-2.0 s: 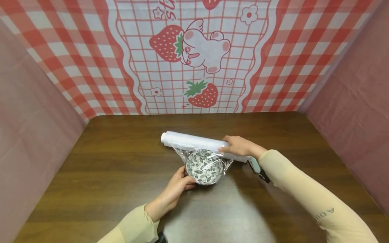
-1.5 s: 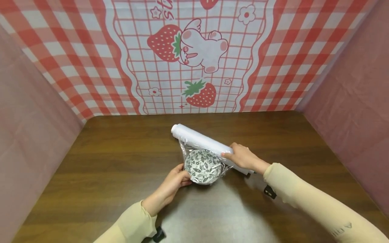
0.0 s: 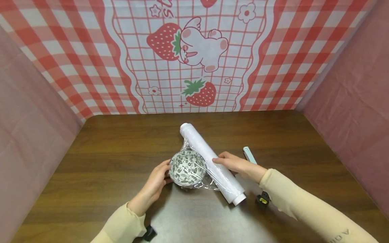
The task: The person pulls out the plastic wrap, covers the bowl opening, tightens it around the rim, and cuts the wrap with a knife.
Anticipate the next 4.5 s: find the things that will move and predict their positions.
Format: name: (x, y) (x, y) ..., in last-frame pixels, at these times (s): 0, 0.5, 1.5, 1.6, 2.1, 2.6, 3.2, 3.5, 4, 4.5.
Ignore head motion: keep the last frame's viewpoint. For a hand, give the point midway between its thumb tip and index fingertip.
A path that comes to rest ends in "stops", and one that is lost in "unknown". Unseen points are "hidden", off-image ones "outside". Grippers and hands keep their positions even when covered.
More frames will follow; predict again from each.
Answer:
roll of plastic wrap: (210, 159) (209, 159) (222, 161) (223, 161) stops
floral patterned bowl: (188, 168) (187, 168) (191, 168) (191, 168) (189, 165) (189, 160) stops
mint green folding knife: (250, 157) (250, 157) (250, 157) (250, 157) (250, 157) (250, 157) (250, 157) (250, 157) (256, 158) (246, 140)
left hand: (177, 163) (177, 162) (180, 157) (180, 157) (180, 155) (180, 150) (175, 151) (173, 148) (176, 144) (186, 142)
right hand: (219, 160) (209, 153) (221, 157) (222, 156) (226, 154) (229, 151) (239, 143) (251, 153) (252, 155) (239, 132)

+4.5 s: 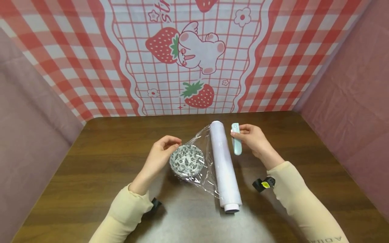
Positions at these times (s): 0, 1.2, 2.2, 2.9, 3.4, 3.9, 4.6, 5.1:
mint green folding knife: (236, 139) (204, 147) (212, 152) (210, 150) (208, 154) (209, 141) (213, 128) (214, 129)
left hand: (184, 143) (203, 147) (193, 143) (194, 141) (197, 142) (201, 133) (202, 130) (206, 130)
right hand: (236, 133) (205, 140) (211, 151) (212, 152) (212, 157) (214, 149) (218, 135) (217, 137)

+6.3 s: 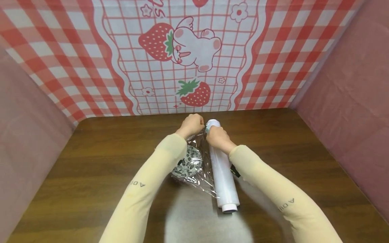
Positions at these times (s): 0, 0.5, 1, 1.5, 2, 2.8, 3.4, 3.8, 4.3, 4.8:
mint green folding knife: (207, 130) (208, 133) (209, 137) (210, 144) (212, 152) (216, 164) (219, 174) (221, 182) (223, 191) (225, 197)
right hand: (214, 136) (216, 139) (216, 144) (218, 149) (219, 156) (225, 168) (228, 181) (229, 188) (232, 198) (235, 204)

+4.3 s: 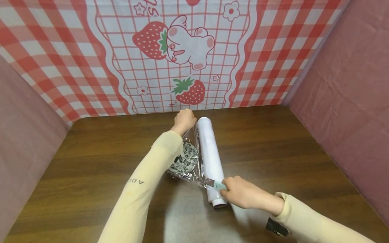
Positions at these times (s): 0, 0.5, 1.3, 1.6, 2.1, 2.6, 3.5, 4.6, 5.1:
mint green folding knife: (219, 186) (221, 191) (221, 194) (214, 191) (226, 196) (230, 196) (224, 201) (237, 216) (239, 216)
right hand: (227, 192) (230, 197) (230, 201) (226, 198) (236, 204) (240, 205) (235, 209) (250, 224) (251, 224)

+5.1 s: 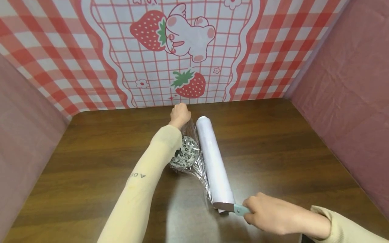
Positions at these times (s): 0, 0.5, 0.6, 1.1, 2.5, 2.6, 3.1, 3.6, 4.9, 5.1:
mint green folding knife: (239, 209) (227, 216) (229, 211) (237, 182) (246, 144) stops
left hand: (191, 112) (190, 112) (190, 113) (191, 119) (178, 116) (178, 117) (176, 118) (179, 114) (198, 138) (194, 136)
right hand: (251, 217) (242, 222) (244, 220) (246, 191) (250, 149) (250, 149) (251, 149) (241, 141) (193, 161) (193, 159)

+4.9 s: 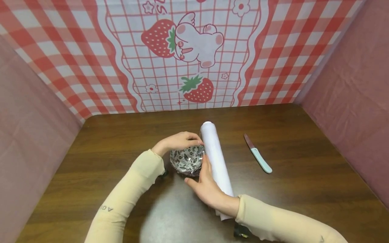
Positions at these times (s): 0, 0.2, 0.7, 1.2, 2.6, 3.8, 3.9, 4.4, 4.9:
left hand: (205, 143) (201, 140) (191, 137) (186, 140) (174, 140) (176, 136) (175, 135) (178, 130) (186, 135)
right hand: (200, 166) (200, 164) (198, 159) (196, 160) (194, 137) (204, 134) (207, 133) (227, 133) (246, 144)

